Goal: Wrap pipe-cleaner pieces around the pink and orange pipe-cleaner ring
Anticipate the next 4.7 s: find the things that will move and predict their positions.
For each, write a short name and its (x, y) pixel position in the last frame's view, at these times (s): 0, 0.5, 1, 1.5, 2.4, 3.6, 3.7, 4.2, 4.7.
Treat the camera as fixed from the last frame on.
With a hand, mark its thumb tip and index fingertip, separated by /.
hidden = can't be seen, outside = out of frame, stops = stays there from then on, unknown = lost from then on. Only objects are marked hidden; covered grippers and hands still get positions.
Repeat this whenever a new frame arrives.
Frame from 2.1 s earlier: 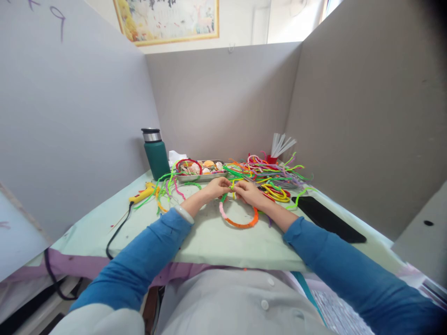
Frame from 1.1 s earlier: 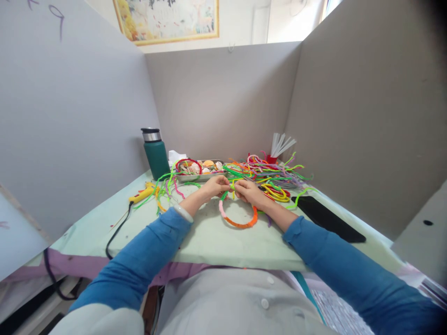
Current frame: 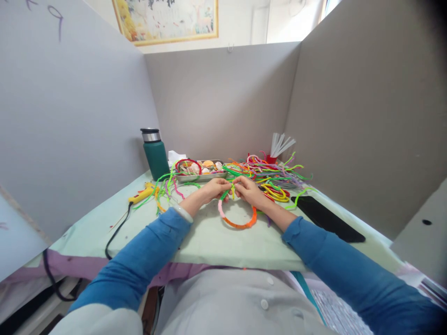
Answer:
right hand: (236, 186)/(233, 185) (235, 185)/(234, 187) (234, 185)/(234, 187) (235, 184)/(236, 186) (234, 185)/(235, 188) (233, 190)/(234, 193) stops

